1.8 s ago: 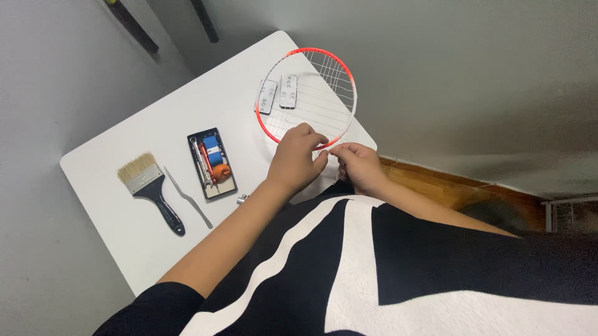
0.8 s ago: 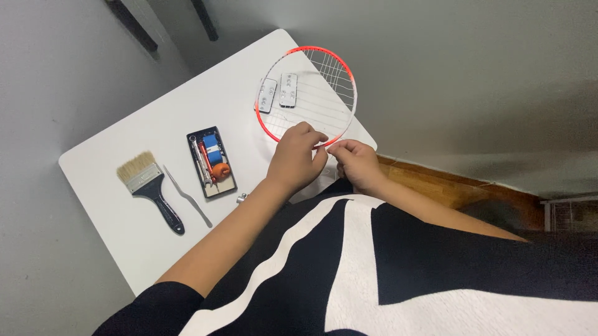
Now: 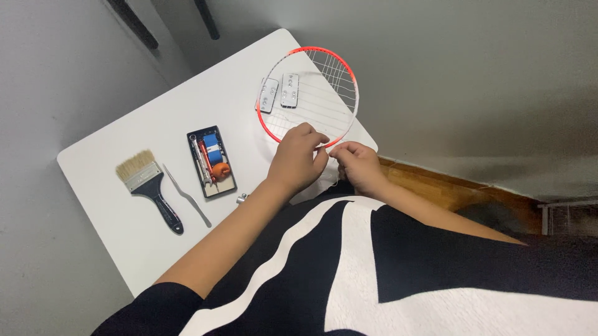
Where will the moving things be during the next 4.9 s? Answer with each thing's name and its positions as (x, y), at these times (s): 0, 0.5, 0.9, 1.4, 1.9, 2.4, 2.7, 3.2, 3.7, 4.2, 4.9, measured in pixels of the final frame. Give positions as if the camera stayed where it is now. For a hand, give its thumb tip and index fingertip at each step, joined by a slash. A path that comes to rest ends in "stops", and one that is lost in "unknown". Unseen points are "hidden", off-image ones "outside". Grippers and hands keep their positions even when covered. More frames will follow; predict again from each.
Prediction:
thin white racket string: (335, 166) (335, 165) (334, 162) (332, 148) (277, 135) (256, 133) (257, 131) (257, 133) (257, 131) (259, 128) (235, 125)
left hand: (321, 150)/(325, 143) (322, 151)/(326, 143) (326, 144)/(326, 143) (324, 133)/(321, 135) (270, 129)/(270, 131) (252, 133)/(254, 137) (251, 136)/(253, 137) (251, 137)/(252, 139) (251, 133)/(253, 133) (254, 131)/(255, 133) (202, 124)/(210, 129)
right hand: (334, 152)/(332, 156) (334, 149)/(331, 152) (333, 147)/(331, 152) (332, 149)/(332, 151) (281, 139)/(283, 136) (260, 137)/(262, 132) (269, 131)/(270, 128) (267, 128)/(268, 126) (266, 130)/(266, 127) (264, 132)/(264, 127) (268, 125)/(268, 120)

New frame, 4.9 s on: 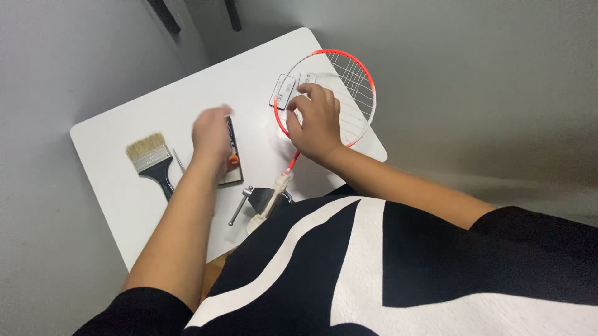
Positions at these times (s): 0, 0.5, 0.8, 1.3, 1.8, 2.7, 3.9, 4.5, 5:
thin white racket string: (257, 113) (230, 116) (240, 119) (247, 122) (248, 122) (237, 117) (183, 134) (215, 136) (231, 116)
left hand: (225, 108)/(232, 115) (191, 115)/(188, 127) (202, 108)/(186, 127) (207, 115)/(189, 132) (209, 112)/(193, 128) (185, 99)/(176, 119) (135, 118)/(128, 144) (189, 121)/(160, 108) (219, 82)/(232, 70)
right hand: (291, 116)/(291, 111) (268, 127)/(268, 119) (272, 141)/(275, 146) (350, 143)/(346, 150) (354, 150)/(351, 154) (353, 151)/(350, 154) (219, 134)/(230, 140) (229, 152)/(238, 152) (229, 152)/(237, 153)

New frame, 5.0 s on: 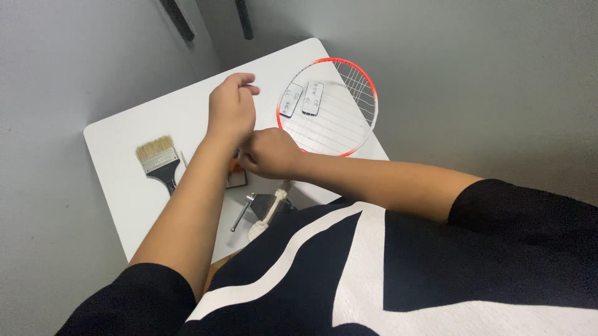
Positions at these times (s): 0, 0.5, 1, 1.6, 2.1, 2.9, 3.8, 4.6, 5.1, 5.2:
thin white racket string: (249, 121) (267, 86) (289, 77) (299, 85) (261, 119) (266, 133) (267, 142) (283, 149) stops
left hand: (239, 89)/(251, 79) (281, 30)/(298, 2) (313, 20)/(326, 6) (335, 32)/(343, 28) (306, 32)/(305, 19) (278, 124)/(277, 128) (278, 121)/(278, 130) (281, 120)/(274, 130) stops
right hand: (245, 156)/(252, 157) (251, 161)/(259, 160) (253, 160)/(261, 158) (252, 153)/(265, 159) (254, 158)/(263, 158) (252, 164)/(262, 167) (269, 162)/(269, 158) (372, 142)/(365, 147) stops

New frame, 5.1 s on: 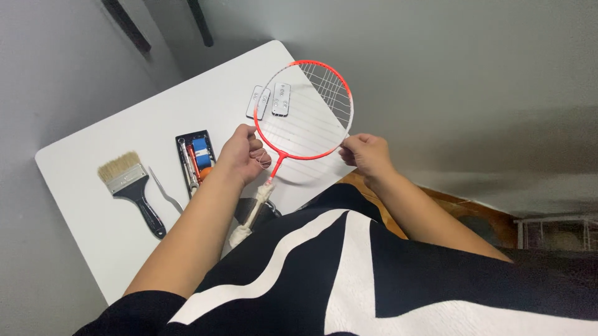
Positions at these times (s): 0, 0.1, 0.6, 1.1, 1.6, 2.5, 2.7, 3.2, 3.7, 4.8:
thin white racket string: (261, 157) (260, 158) (260, 141) (259, 139) (255, 147) (256, 165) (256, 165) (258, 166) (257, 150) (239, 147)
left hand: (255, 128)/(247, 139) (256, 128)/(247, 139) (257, 132)/(252, 143) (254, 132)/(247, 142) (250, 134)/(252, 137) (254, 132)/(250, 146) (254, 131)/(251, 147) (255, 132)/(252, 149) (251, 134)/(256, 149) (222, 154)/(217, 150)
right hand: (344, 139)/(341, 144) (345, 142)/(343, 145) (345, 145)/(344, 149) (346, 145)/(345, 149) (350, 142)/(348, 147) (344, 142)/(338, 154) (343, 143)/(336, 157) (345, 142)/(334, 158) (344, 144)/(337, 160) (315, 155)/(311, 171)

